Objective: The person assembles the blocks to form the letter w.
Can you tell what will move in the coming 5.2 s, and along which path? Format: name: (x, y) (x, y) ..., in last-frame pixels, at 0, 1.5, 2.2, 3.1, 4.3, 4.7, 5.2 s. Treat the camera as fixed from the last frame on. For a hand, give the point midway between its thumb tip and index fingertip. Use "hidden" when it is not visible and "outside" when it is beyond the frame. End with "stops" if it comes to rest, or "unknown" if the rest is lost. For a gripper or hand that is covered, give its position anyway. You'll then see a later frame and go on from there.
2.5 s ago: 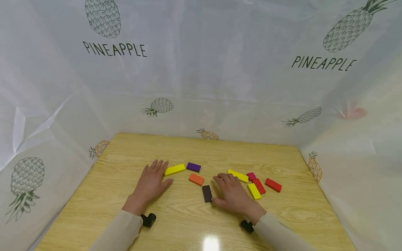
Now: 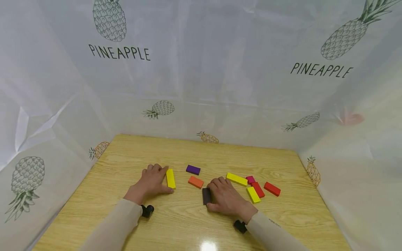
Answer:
long yellow block: (171, 178) (177, 194) stops
dark brown block: (207, 196) (206, 195) (207, 195) (203, 183) (176, 171) stops
left hand: (171, 181) (175, 192) (177, 198) stops
right hand: (208, 199) (208, 198) (209, 197) (205, 186) (177, 173) stops

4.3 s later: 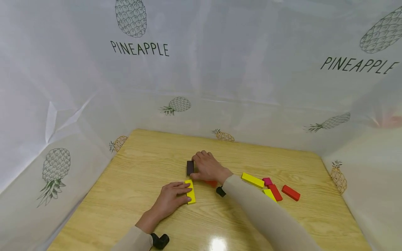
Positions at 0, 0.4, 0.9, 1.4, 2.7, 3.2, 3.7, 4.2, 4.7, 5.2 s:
right hand: (191, 170) (189, 171) (189, 171) (189, 171) (195, 171) (208, 171) (211, 175) (210, 180) (226, 186) (245, 193)

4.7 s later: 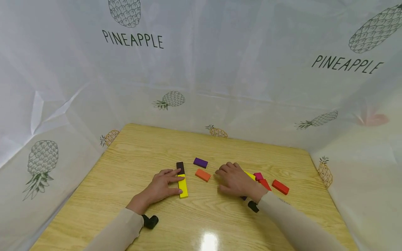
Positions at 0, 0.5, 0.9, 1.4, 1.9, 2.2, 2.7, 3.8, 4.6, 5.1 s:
pink square block: hidden (237, 187) (238, 186) (227, 190) (209, 196) (200, 200) (194, 202) stops
right hand: (218, 182) (237, 188) (242, 187) (232, 193) (212, 200) (204, 204) (197, 205) (196, 201) (208, 182) (207, 187)

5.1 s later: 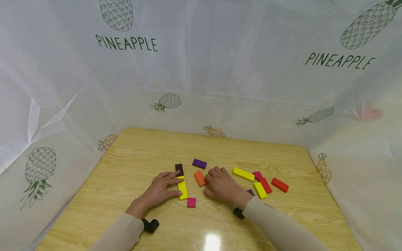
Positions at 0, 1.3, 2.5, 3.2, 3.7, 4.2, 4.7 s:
orange block: (200, 178) (202, 181) (202, 191) stops
right hand: (206, 187) (206, 184) (206, 195) (205, 195) (205, 195) (205, 195) (205, 185)

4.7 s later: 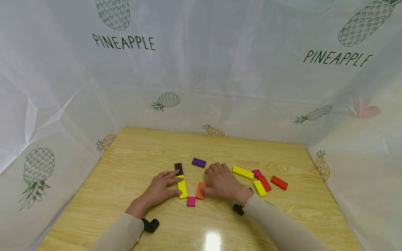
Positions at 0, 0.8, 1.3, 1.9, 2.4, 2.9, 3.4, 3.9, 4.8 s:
purple rectangular block: (199, 162) (199, 163) (196, 165) (193, 167) (193, 167) (195, 165) (199, 165) (203, 170) (204, 174)
right hand: (204, 184) (206, 167) (204, 172) (196, 168) (196, 168) (199, 167) (203, 167) (207, 172) (207, 174)

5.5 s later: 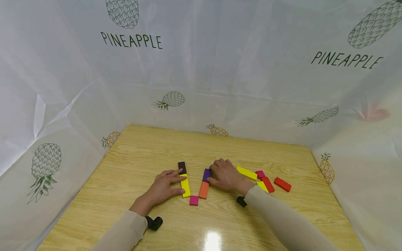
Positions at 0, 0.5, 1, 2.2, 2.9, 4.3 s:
right hand: (210, 176) (210, 176) (212, 175) (250, 178) (257, 193) (256, 195)

